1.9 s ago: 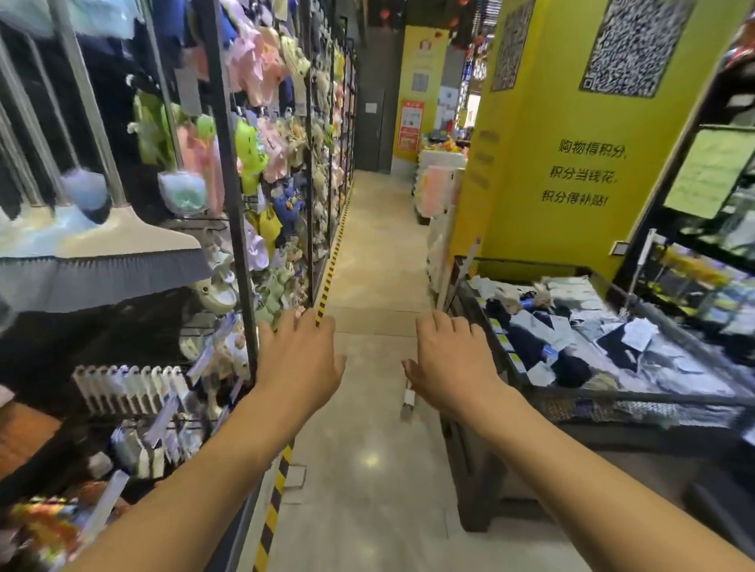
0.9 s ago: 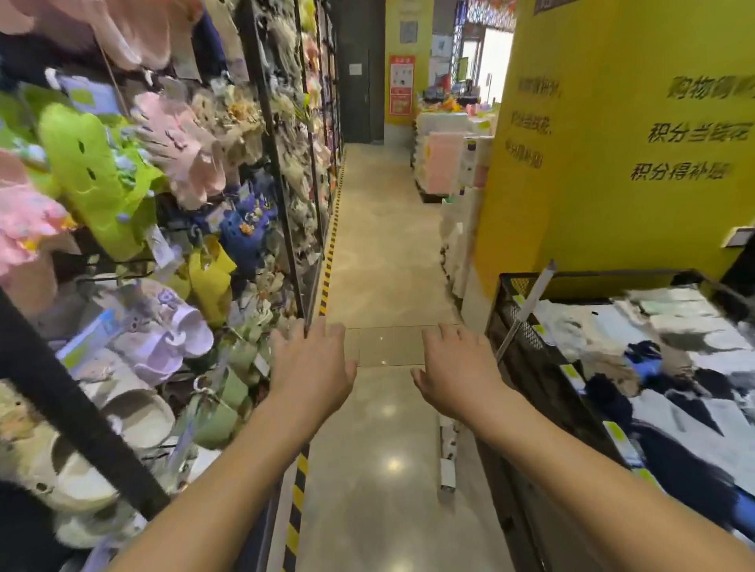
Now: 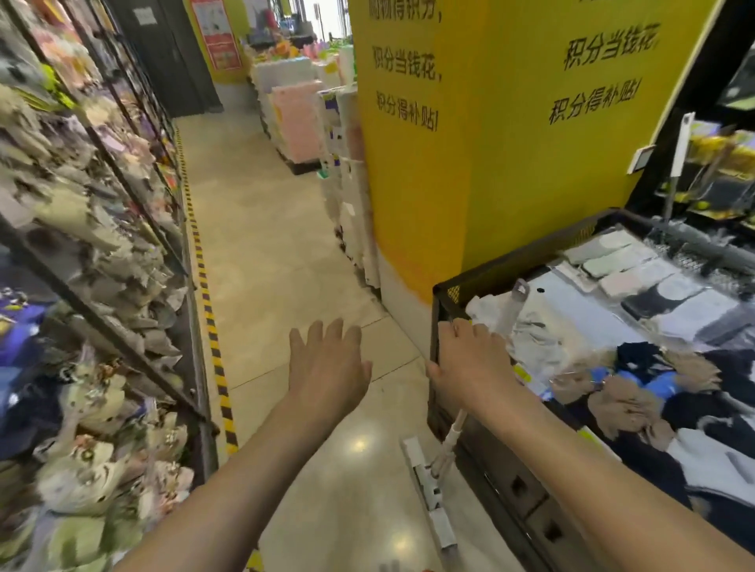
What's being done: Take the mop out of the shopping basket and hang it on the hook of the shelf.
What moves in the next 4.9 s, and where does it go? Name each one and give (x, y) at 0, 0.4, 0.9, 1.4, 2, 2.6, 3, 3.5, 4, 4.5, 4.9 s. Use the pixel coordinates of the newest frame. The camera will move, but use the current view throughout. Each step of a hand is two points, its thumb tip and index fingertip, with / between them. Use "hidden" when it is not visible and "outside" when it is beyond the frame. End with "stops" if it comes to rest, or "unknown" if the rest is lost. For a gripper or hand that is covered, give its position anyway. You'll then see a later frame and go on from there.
white mop with steel pole: (478, 380) (478, 380) (478, 380) (468, 404) (486, 410) (656, 495) outside hidden hidden hidden hidden
left hand: (370, 356)/(355, 325) (389, 327)/(381, 307) (439, 372)/(433, 366) (460, 414)/(462, 411) (472, 422)/(476, 420) (605, 504)/(608, 509) outside unknown
right hand: (427, 355)/(443, 329) (441, 337)/(460, 324) (480, 336)/(516, 336) (489, 329)/(498, 332) (529, 326)/(534, 321) outside unknown

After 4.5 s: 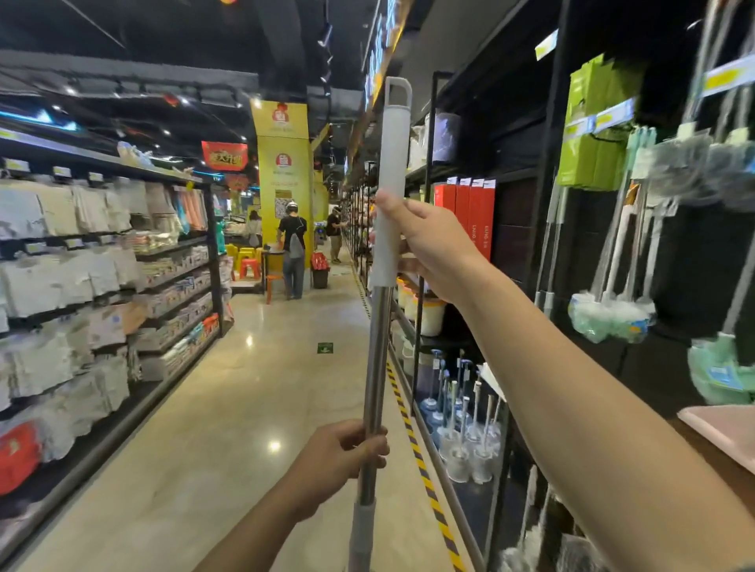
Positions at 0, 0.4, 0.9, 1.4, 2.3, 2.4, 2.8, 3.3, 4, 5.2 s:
white mop with steel pole: (373, 421) (386, 341) (389, 302) (416, 283) (466, 264) (471, 261) (483, 256) (490, 252) (495, 260) (522, 265)
left hand: (380, 435)/(385, 433) (393, 355)/(395, 354) (396, 311)/(399, 313) (420, 289)/(421, 292) (467, 268)/(470, 270) (471, 266)/(474, 268) (483, 258)/(486, 262) (491, 257)/(494, 258) (494, 263)/(497, 266) (520, 270)/(522, 272)
right hand: (379, 194)/(374, 216) (393, 196)/(389, 211) (390, 201)/(394, 207) (424, 201)/(428, 206) (469, 194)/(474, 199) (473, 192)/(479, 197) (487, 186)/(493, 191) (489, 183)/(498, 186) (502, 190)/(506, 195) (531, 199)/(536, 204)

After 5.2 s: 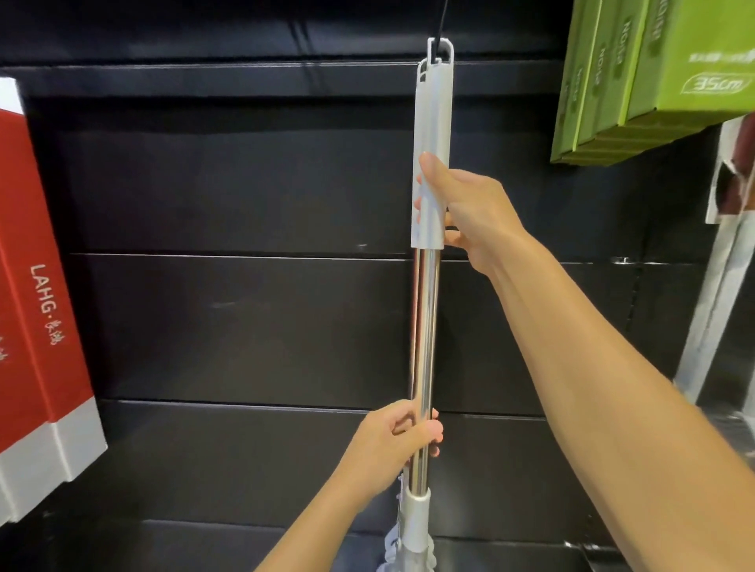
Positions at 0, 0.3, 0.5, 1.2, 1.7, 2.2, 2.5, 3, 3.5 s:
left hand: (436, 421)/(437, 423) (441, 428)/(408, 374) (443, 435)/(413, 360) (442, 434)/(413, 359) (449, 438)/(420, 361) (442, 478)/(421, 415) (445, 514)/(418, 440) (442, 539)/(422, 463) (438, 557)/(428, 499)
right hand: (421, 156)/(421, 180) (401, 226)/(436, 211) (398, 261)/(419, 249) (395, 287)/(420, 265) (401, 283)/(416, 272) (398, 350)/(426, 312) (393, 382)/(427, 344) (400, 410)/(421, 394) (400, 441)/(421, 438)

